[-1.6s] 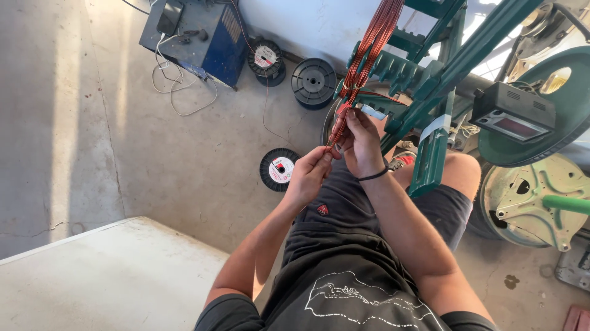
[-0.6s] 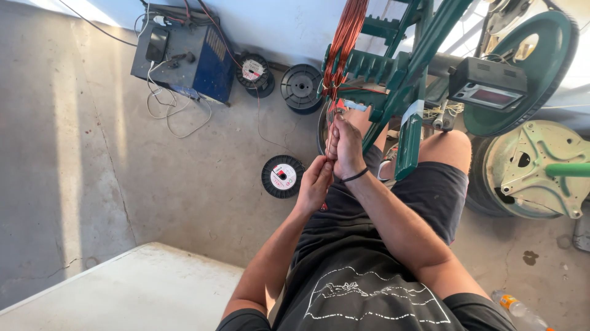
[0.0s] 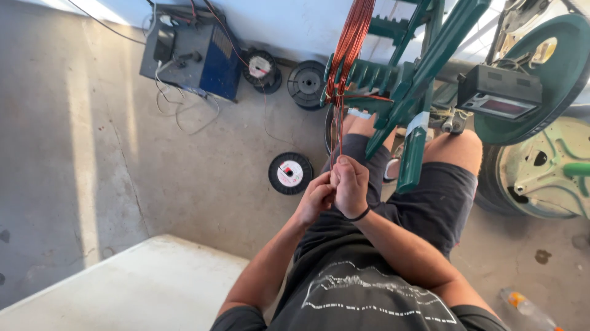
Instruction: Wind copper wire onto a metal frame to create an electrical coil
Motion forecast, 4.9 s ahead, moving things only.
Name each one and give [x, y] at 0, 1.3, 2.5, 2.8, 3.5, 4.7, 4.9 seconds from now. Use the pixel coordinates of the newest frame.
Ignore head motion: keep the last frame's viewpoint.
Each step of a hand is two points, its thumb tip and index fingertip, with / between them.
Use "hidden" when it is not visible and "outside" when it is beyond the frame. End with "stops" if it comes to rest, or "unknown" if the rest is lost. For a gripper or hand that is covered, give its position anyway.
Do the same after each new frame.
copper wire coil: [350, 48] [350, 71] [330, 82] [319, 68] [330, 28] [347, 38] [347, 41]
left hand: [334, 185]/[336, 188] [331, 219]/[319, 223] [348, 176]/[382, 151] [326, 154]/[346, 141] [330, 98]/[351, 95] [338, 118]/[337, 115] [340, 123]/[335, 116]
right hand: [340, 156]/[342, 178] [351, 167]/[345, 186] [334, 202]/[345, 204] [298, 105]/[308, 107] [325, 153]/[319, 152] [355, 107]/[374, 114] [349, 110]/[364, 116]

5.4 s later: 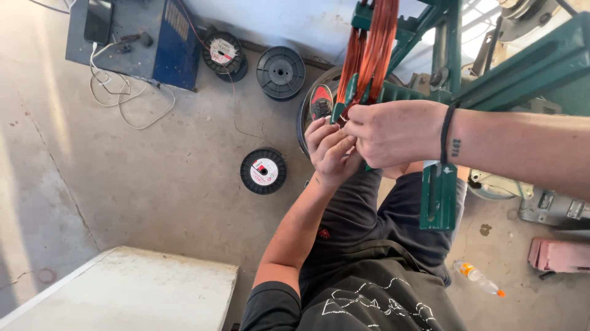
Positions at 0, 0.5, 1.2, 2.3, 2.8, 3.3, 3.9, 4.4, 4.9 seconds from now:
copper wire coil: [371, 53] [392, 59] [392, 61] [391, 69] [390, 74] [374, 90] [384, 97] [363, 56] [387, 57]
green metal winding frame: [446, 92] [446, 92] [446, 107] [447, 112] [445, 112] [453, 128] [441, 116] [454, 93] [465, 69]
left hand: [369, 140]/[354, 139] [396, 133]/[381, 122] [380, 137]/[364, 155] [381, 133]/[365, 147] [384, 133]/[369, 149] [381, 133]/[361, 153] [370, 137]/[369, 113] [368, 70]/[390, 60] [365, 67]/[336, 69]
right hand: [359, 130]/[371, 133] [574, 213]/[557, 192] [421, 152]/[415, 146] [419, 148]/[413, 161] [423, 144]/[410, 155] [421, 151]/[434, 143] [442, 128]/[423, 124] [376, 57]/[365, 54] [446, 134]/[405, 128]

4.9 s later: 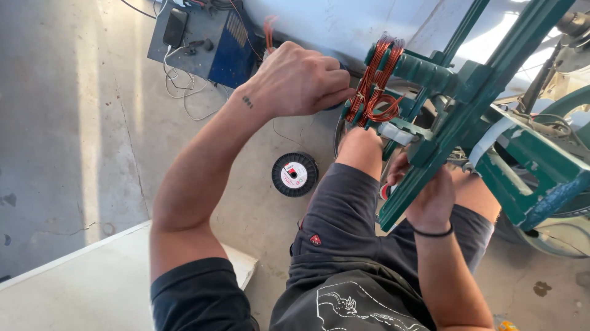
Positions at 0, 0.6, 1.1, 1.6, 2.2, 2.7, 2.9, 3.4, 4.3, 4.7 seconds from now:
copper wire coil: [376, 81] [380, 85] [380, 92] [373, 93] [377, 113] [374, 110] [371, 111] [348, 107] [349, 90] [352, 89]
green metal winding frame: [461, 99] [444, 116] [434, 123] [439, 129] [445, 122] [461, 118] [457, 118] [451, 121] stops
left hand: [353, 88]/[327, 87] [286, 173]/[278, 184] [300, 230]/[297, 241] [282, 213]/[265, 217] [333, 186]/[353, 186] [299, 82]/[318, 75] [314, 133]/[335, 117] [294, 185]/[305, 203] [315, 207]/[327, 206] [314, 199]/[329, 197]
right hand: [443, 163]/[405, 151] [390, 181]/[393, 154] [389, 179]/[387, 153] [393, 181]/[383, 160] [398, 186]/[393, 157] [409, 195]/[395, 162] [402, 195]/[432, 166] [316, 162]/[314, 122] [303, 195]/[295, 153] [299, 177]/[287, 154]

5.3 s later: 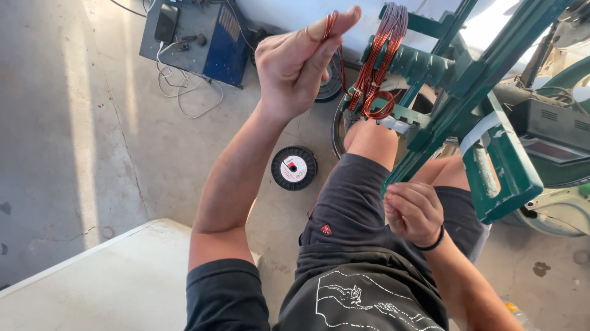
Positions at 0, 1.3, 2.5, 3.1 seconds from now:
copper wire coil: [380, 60] [388, 53] [402, 53] [393, 60]
green metal winding frame: [461, 87] [458, 80] [456, 85] [450, 93]
left hand: [334, 40]/[339, 16] [343, 113]/[354, 97] [357, 109]/[373, 94] [338, 112]/[344, 110]
right hand: [390, 206]/[390, 198] [380, 201]/[375, 193] [382, 194]/[378, 187] [381, 192]/[377, 187]

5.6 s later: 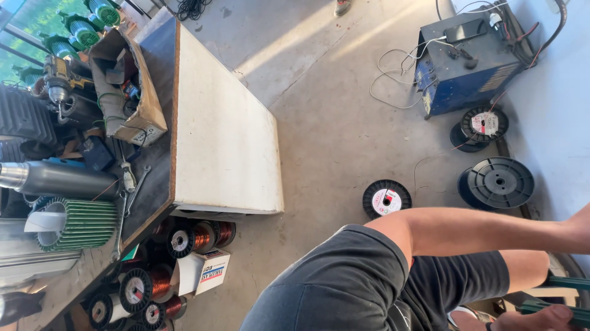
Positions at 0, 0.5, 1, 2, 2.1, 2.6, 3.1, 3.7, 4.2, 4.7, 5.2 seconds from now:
green metal winding frame: hidden hidden [560, 304] outside outside outside stops

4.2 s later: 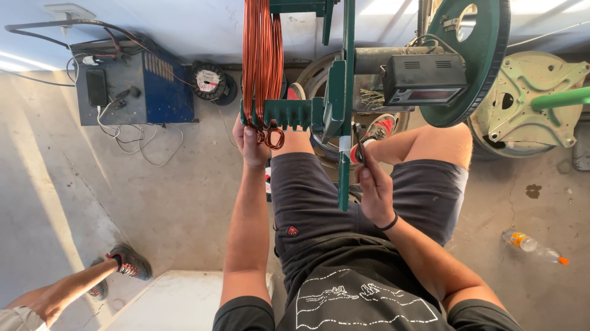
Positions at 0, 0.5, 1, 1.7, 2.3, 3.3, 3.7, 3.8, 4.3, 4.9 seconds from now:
copper wire coil: [263, 63] [263, 67] [259, 62] [263, 62] [263, 64] [261, 70] stops
metal socket wrench: [360, 149] [354, 147] [355, 152] [354, 136] [355, 139] [357, 143] [356, 146] [357, 146] [358, 125] [360, 138]
left hand: [248, 127]/[261, 119] [244, 127]/[262, 117] [240, 124]/[277, 95] [249, 108]/[278, 119] [250, 99]/[279, 122] [242, 89]/[269, 117] [244, 95]/[275, 120] [243, 93]/[270, 120] [240, 92]/[262, 122] [243, 94]/[270, 120]
right hand: [365, 170]/[362, 148] [355, 171]/[354, 148] [356, 172]/[356, 148] [357, 155]/[344, 156] [357, 146]/[349, 144] [365, 151]/[357, 172] [362, 156]/[354, 178] [363, 155]/[356, 176] [356, 129]/[353, 133] [365, 144]/[364, 163]

